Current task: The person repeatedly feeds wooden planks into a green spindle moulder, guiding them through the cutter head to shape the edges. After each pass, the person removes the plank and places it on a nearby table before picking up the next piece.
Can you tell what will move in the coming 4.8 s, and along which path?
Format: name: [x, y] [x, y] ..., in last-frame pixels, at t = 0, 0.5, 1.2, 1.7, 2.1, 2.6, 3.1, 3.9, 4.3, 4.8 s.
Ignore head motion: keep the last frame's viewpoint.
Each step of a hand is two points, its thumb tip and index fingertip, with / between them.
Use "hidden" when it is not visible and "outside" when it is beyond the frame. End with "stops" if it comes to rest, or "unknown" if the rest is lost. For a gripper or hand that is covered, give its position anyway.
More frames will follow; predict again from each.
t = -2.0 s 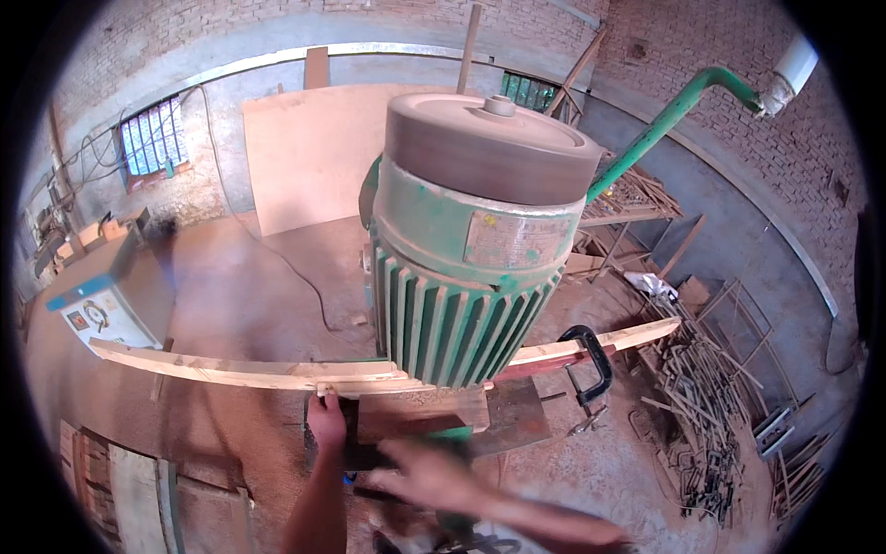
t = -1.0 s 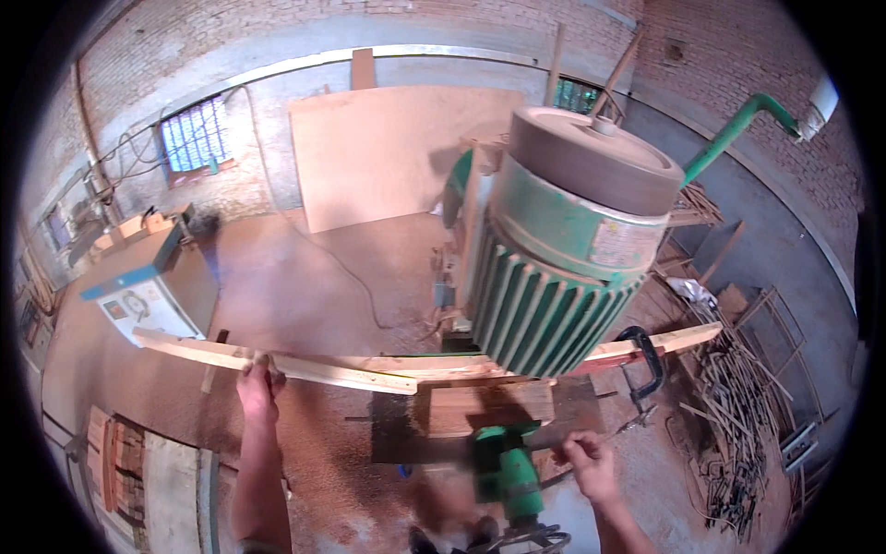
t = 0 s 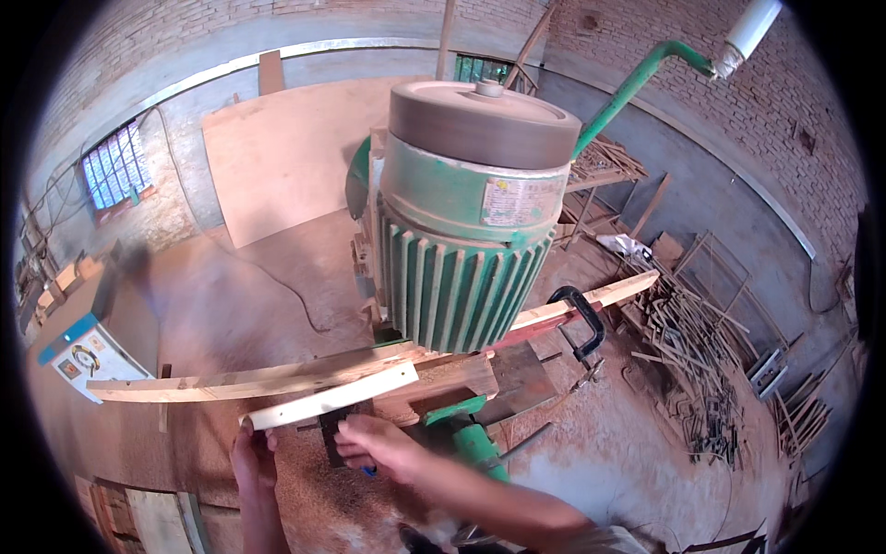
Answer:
pale curved wooden slat: [332, 399] [351, 376] [396, 371] stops
long green lever with white grip: [648, 66] [648, 66] [648, 66] [648, 66] [648, 66] [659, 90] [689, 209] [644, 339] [652, 331] [646, 71]
green ribbed motor head: [468, 222] [468, 222] [468, 222] [468, 222] [468, 222] [468, 222] [472, 229] [444, 245] [451, 243] [471, 220]
left hand: [244, 421]/[252, 417] [269, 386]/[275, 387] [326, 381]/[327, 382] [334, 379]/[337, 387] [330, 387]/[335, 387] [329, 390]/[325, 384] [327, 392]/[326, 385] [325, 391]/[327, 386] [329, 383]/[333, 385] [338, 382]/[344, 386]
right hand: [344, 424]/[342, 425] [531, 457]/[509, 450] [564, 441]/[561, 434] [406, 468]/[408, 463] [573, 325]/[566, 308] [767, 42]/[756, 47] [844, 267]/[834, 263] [724, 478]/[718, 464] [744, 451]/[733, 441] [683, 240]/[656, 214]

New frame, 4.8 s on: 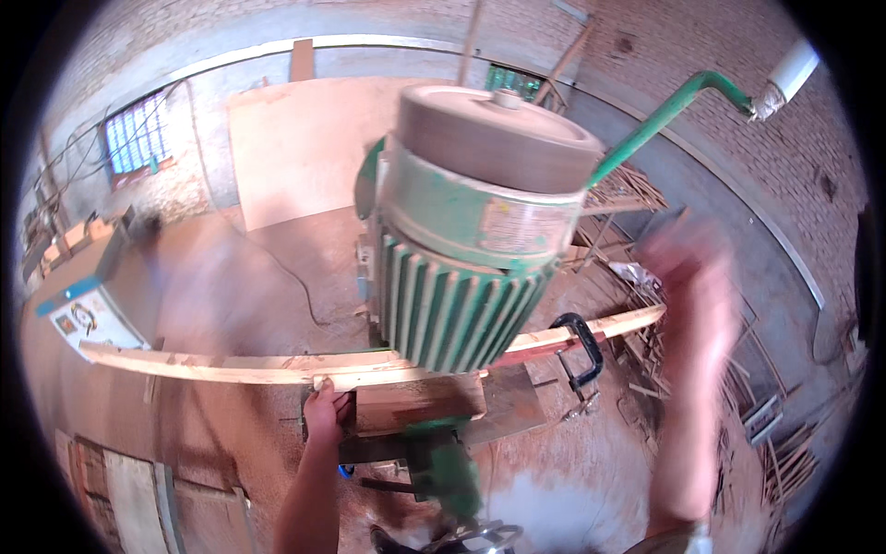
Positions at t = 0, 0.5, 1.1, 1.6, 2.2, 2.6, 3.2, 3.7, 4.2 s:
pale curved wooden slat: [385, 377] [385, 379] [261, 391] [226, 537] hidden hidden hidden hidden hidden
left hand: [326, 379]/[332, 384] [328, 382]/[334, 386] [184, 385]/[194, 376] [216, 536]/[226, 524] unknown
right hand: [697, 286]/[672, 253] [535, 415]/[529, 443] [505, 465]/[509, 449] outside/[309, 538] outside/[298, 544] outside/[273, 551] outside/[278, 553] [294, 552]/[303, 553] outside

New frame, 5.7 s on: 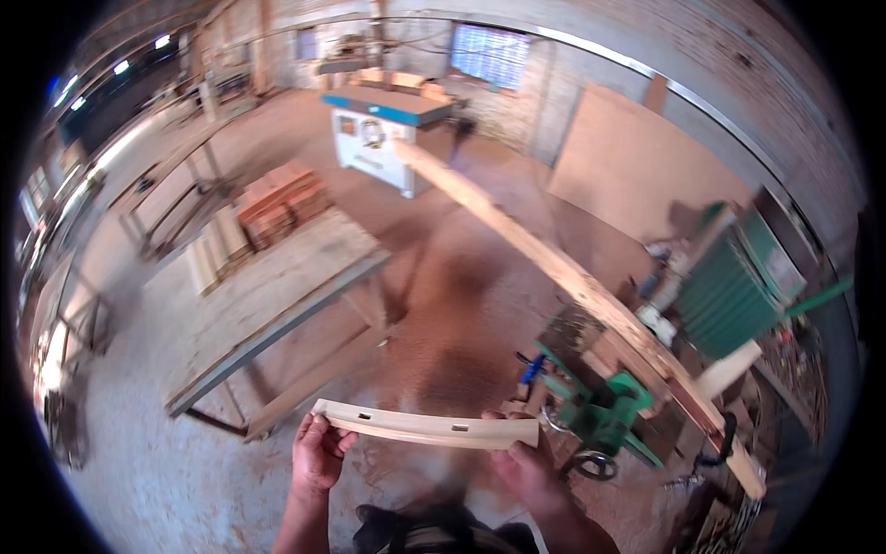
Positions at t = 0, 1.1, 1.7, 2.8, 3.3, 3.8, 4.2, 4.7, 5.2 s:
pale curved wooden slat: [426, 429] [568, 356] [630, 296] [650, 333] stops
long green lever with white grip: [824, 295] [824, 295] [824, 295] [824, 295] [824, 295] [856, 272] [843, 342] [821, 383] [786, 417]
green ribbed motor head: [745, 277] [745, 277] [745, 277] [745, 277] [745, 277] [745, 277] [745, 281] [740, 285] [727, 290]
green vise clamp with metal handle: [616, 413] [616, 413] [616, 413] [599, 428] [611, 421] stops
left hand: [320, 416]/[329, 411] [494, 302]/[500, 308] [528, 258]/[533, 264] [577, 307]/[567, 311] [578, 309]/[575, 314] [569, 316]/[570, 307] stops
right hand: [515, 444]/[512, 417] [619, 415]/[623, 405] [668, 510]/[662, 509] [654, 479]/[645, 472] [574, 363]/[574, 370] unknown

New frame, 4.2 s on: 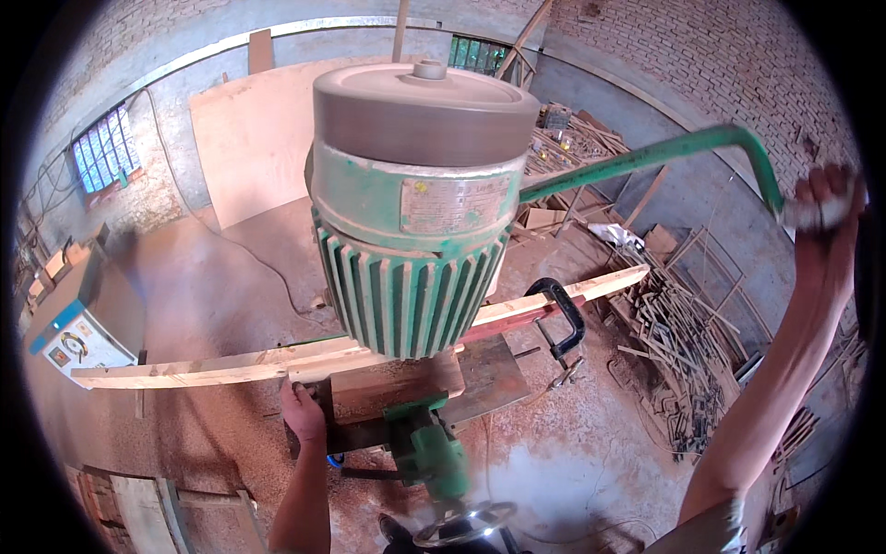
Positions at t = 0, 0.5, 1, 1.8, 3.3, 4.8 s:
pale curved wooden slat: [353, 361] [351, 361] [349, 362] [358, 359] [272, 375] [316, 368]
long green lever with white grip: [667, 150] [676, 246] [644, 324] [673, 246] [637, 48] [637, 48]
left hand: [298, 386]/[292, 375] [298, 386]/[291, 374] [298, 386]/[293, 372] [291, 372]/[299, 376] [203, 374]/[209, 383] [238, 372]/[246, 373]

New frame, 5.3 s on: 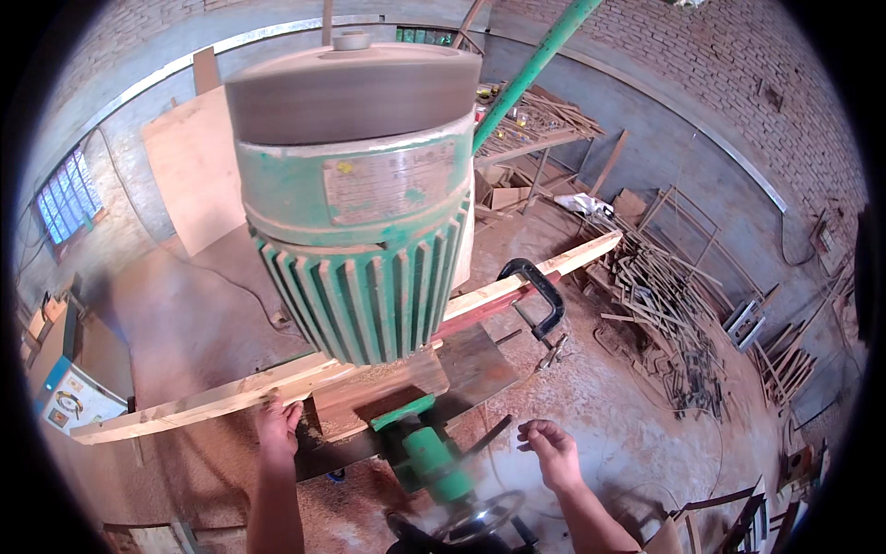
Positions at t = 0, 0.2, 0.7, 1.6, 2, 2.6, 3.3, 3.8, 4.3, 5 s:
pale curved wooden slat: [332, 374] [335, 373] [333, 375] [335, 376] [330, 379] [332, 373] [330, 373] [338, 373] [334, 375] [215, 424]
long green lever with white grip: [554, 42] [554, 42] [554, 42] [619, 127] [649, 183] [632, 278] [602, 329] [586, 6] stops
green ribbed motor head: [357, 208] [357, 208] [357, 208] [352, 222] [350, 228] [360, 233] [357, 235] [369, 215] stops
left hand: [274, 389]/[281, 390] [274, 389]/[282, 389] [280, 391]/[290, 395] [282, 392]/[290, 396] [280, 390]/[288, 396] [277, 389]/[288, 396] [275, 388]/[285, 395] [283, 389]/[290, 390] [287, 394]/[295, 394] [149, 435]/[155, 423]
right hand: [529, 434]/[526, 429] [530, 412]/[520, 414] [326, 493]/[341, 491] unknown

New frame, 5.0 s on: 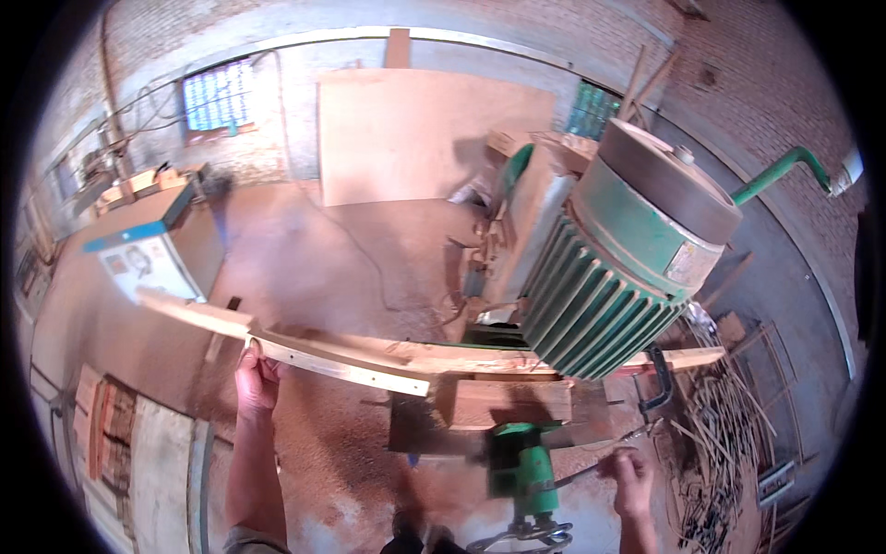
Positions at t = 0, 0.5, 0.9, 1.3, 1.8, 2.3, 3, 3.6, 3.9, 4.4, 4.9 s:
pale curved wooden slat: [338, 366] [296, 508] outside hidden hidden hidden hidden hidden hidden hidden hidden
left hand: [251, 341]/[264, 333] [254, 501]/[273, 485] outside outside [134, 548]/outside unknown
right hand: [617, 455]/[611, 454] [393, 541]/[383, 512] outside [371, 541]/[375, 531] [392, 539]/[396, 536] [343, 525]/[352, 518] [338, 553]/[342, 551] outside outside outside outside

